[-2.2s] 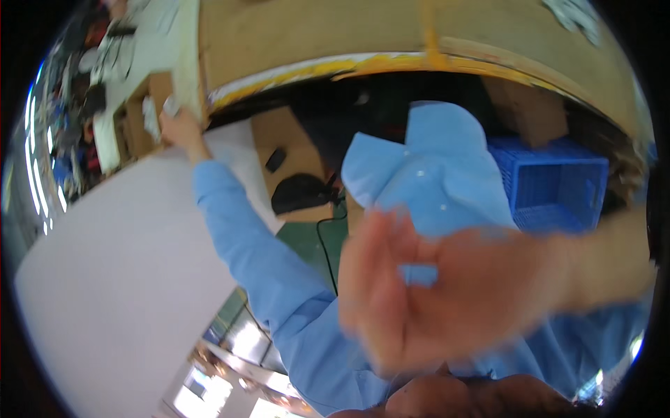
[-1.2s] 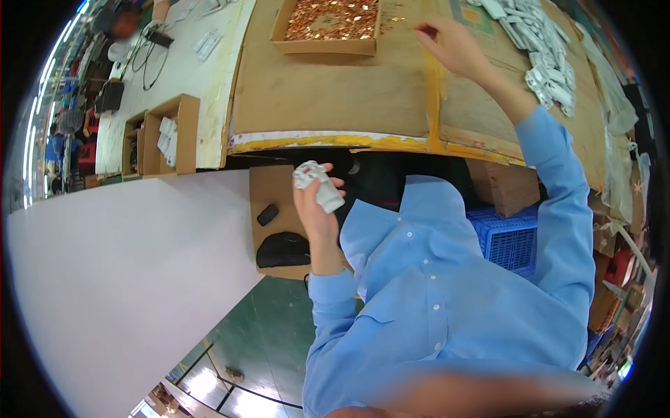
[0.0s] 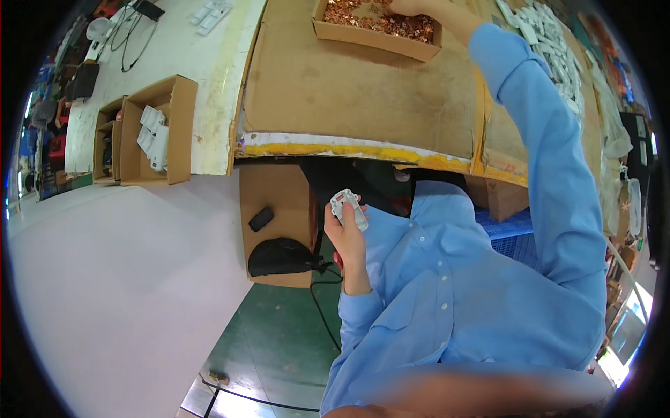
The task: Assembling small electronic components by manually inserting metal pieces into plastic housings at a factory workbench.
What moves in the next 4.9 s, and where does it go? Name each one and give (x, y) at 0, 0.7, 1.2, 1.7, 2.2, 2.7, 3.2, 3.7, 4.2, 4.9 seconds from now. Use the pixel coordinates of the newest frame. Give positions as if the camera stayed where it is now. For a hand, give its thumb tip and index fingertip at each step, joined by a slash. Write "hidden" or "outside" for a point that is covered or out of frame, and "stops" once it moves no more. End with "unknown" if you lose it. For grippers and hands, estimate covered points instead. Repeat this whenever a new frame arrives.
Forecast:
white plastic housing: (350, 209) (350, 208) (355, 203) (417, 173) (473, 197) (485, 217) (485, 215) (483, 216) (479, 214) (470, 205)
small copper contact: hidden hidden hidden hidden (473, 186) (484, 207) hidden hidden hidden hidden
left hand: (346, 201)/(347, 196) (347, 201)/(347, 196) (351, 196)/(352, 191) (421, 189)/(417, 150) (472, 213)/(477, 183) (478, 216)/(484, 204) (479, 212)/(481, 209) (481, 213)/(481, 211) (475, 215)/(477, 210) (466, 210)/(465, 202)
right hand: (393, 6)/(399, 4) (395, 5)/(397, 4) (391, 10)/(390, 7) (455, 114)/(458, 111) (476, 195)/(482, 188) (485, 213)/(495, 204) (488, 213)/(494, 206) (487, 214)/(492, 208) (486, 214)/(489, 207) (477, 203)/(483, 196)

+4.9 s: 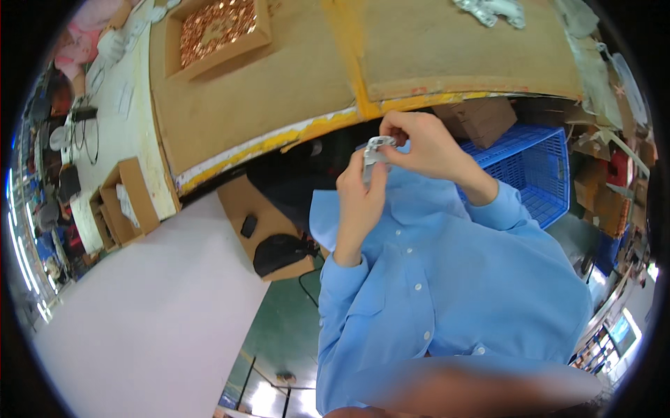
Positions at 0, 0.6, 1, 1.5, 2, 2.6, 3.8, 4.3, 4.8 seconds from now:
white plastic housing: (376, 155) (171, 140) (131, 120) stops
white plastic housing: (477, 10) (477, 10) (470, 1) (319, 113) (281, 190) (262, 183) (339, 170) (345, 169) (345, 164)
small copper contact: hidden hidden hidden hidden hidden hidden (367, 128) (377, 125) (377, 112)
left hand: (379, 160)/(380, 151) (168, 149)/(166, 151) (139, 119)/(126, 132) (338, 135)/(286, 114) (318, 170)/(294, 157) (292, 170)/(292, 154) (315, 156)/(349, 138) (320, 157)/(351, 137) (322, 153)/(350, 139)
right hand: (386, 149)/(391, 137) (472, 26)/(483, 13) (469, 21)/(474, 14) (367, 106)/(362, 95) (232, 36)/(231, 31) (227, 13)/(224, 11) (373, 127)/(365, 125) (384, 122)/(374, 122) (383, 109)/(373, 108)

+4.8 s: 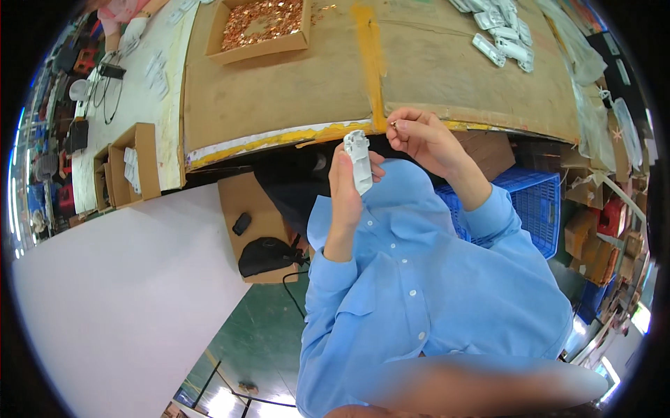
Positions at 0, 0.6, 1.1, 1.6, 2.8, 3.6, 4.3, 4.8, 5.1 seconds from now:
white plastic housing: (359, 161) (339, 167) (311, 161) (294, 158) (293, 156) (361, 164) (376, 173) (383, 174) (383, 176)
small copper contact: (394, 124) (359, 22) hidden hidden hidden hidden hidden hidden hidden
small copper contact: hidden hidden hidden hidden (262, 38) (357, 153) hidden hidden hidden
left hand: (339, 152)/(365, 145) (321, 161)/(344, 150) (299, 159)/(318, 146) (288, 157)/(304, 143) (274, 155)/(301, 140) (351, 159)/(367, 150) (372, 164)/(381, 168) (376, 164)/(386, 167) (379, 167)/(387, 173)
right hand: (399, 122)/(391, 121) (356, 26)/(354, 28) outside (269, 14)/(268, 12) (265, 32)/(265, 30) (365, 150)/(371, 132) (383, 164)/(383, 151) (385, 164)/(391, 153) (384, 165)/(389, 153)

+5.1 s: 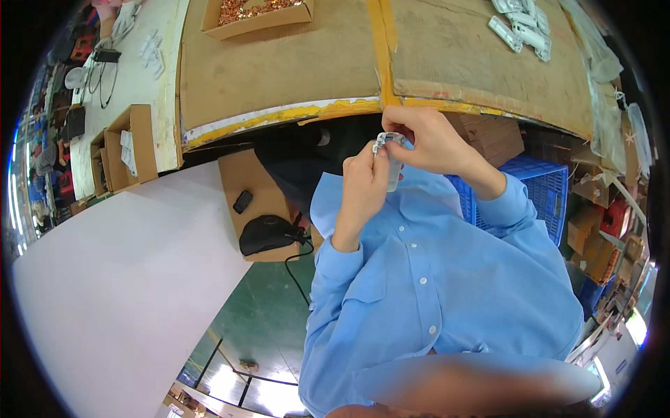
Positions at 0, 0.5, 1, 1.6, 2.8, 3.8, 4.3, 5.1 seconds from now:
white plastic housing: (389, 157) (385, 152) (383, 145) (232, 103) (157, 53) stops
white plastic housing: (505, 33) (505, 33) (505, 33) (505, 33) (320, 131) (309, 148) (318, 150) (329, 115)
left hand: (386, 147)/(393, 153) (386, 149)/(390, 149) (386, 144)/(390, 146) (225, 110)/(227, 110) (303, 129)/(309, 120) (283, 147)/(282, 136) (294, 146)/(295, 136) (317, 111)/(305, 100)
right hand: (391, 145)/(396, 133) (393, 144)/(395, 131) (392, 139)/(393, 127) (389, 84)/(394, 67) (328, 124)/(317, 112) outside outside (317, 57)/(315, 57)

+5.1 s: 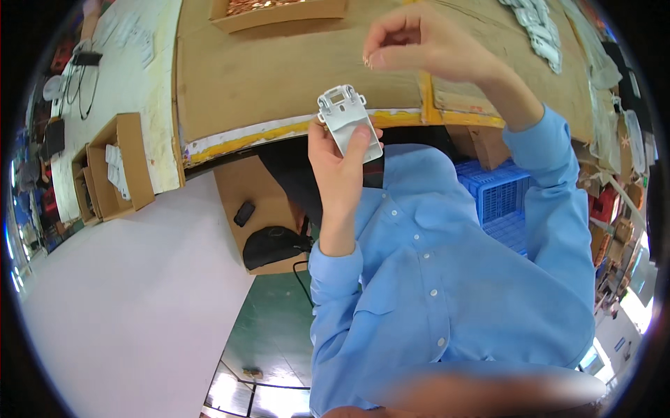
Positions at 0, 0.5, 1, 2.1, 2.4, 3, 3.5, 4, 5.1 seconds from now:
white plastic housing: (349, 122) (409, 132) (427, 145) (432, 146) (433, 148) (415, 146) (254, 97) (136, 83) (137, 76)
white plastic housing: hidden hidden hidden hidden hidden (542, 48) (542, 48) (542, 48) (355, 118)
small copper contact: (367, 62) (411, 120) (429, 129) hidden hidden hidden hidden hidden hidden
left hand: (364, 125)/(344, 110) (420, 140)/(409, 113) (424, 143)/(422, 120) (430, 143)/(431, 138) (433, 145)/(434, 135) (417, 149)/(414, 131) (242, 106)/(239, 109) (133, 98)/(136, 104) (352, 139)/(346, 130)
right hand: (377, 65)/(371, 63) (423, 126)/(418, 118) (440, 133)/(449, 120) (442, 140)/(446, 128) (442, 141)/(446, 128) (425, 133)/(425, 123) (444, 74)/(448, 55) (529, 59)/(538, 41) (357, 119)/(350, 104)

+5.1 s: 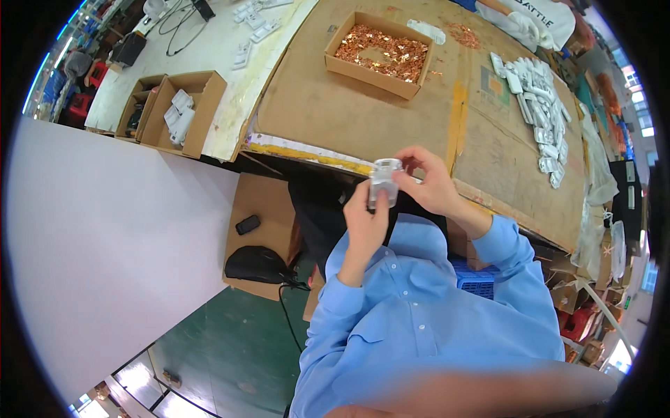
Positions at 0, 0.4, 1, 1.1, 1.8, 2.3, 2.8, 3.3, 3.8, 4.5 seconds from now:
white plastic housing: (383, 183) (358, 208) (355, 209) (349, 209) (396, 194) (414, 202) (415, 207) stops
left hand: (383, 190)/(381, 182) (358, 215)/(352, 191) (354, 207)/(348, 186) (353, 207)/(347, 187) (417, 210)/(420, 178) (437, 227)/(442, 193) (442, 226)/(443, 197) (435, 208)/(440, 200) (439, 209)/(440, 205) (441, 210)/(441, 210)
right hand: (395, 174)/(394, 162) (391, 51)/(393, 50) (380, 50)/(393, 44) (376, 50)/(387, 46) (428, 186)/(434, 182) (450, 205)/(455, 201) (452, 203)/(465, 190) (453, 209)/(460, 201) (447, 206)/(457, 204) (447, 210)/(458, 205)

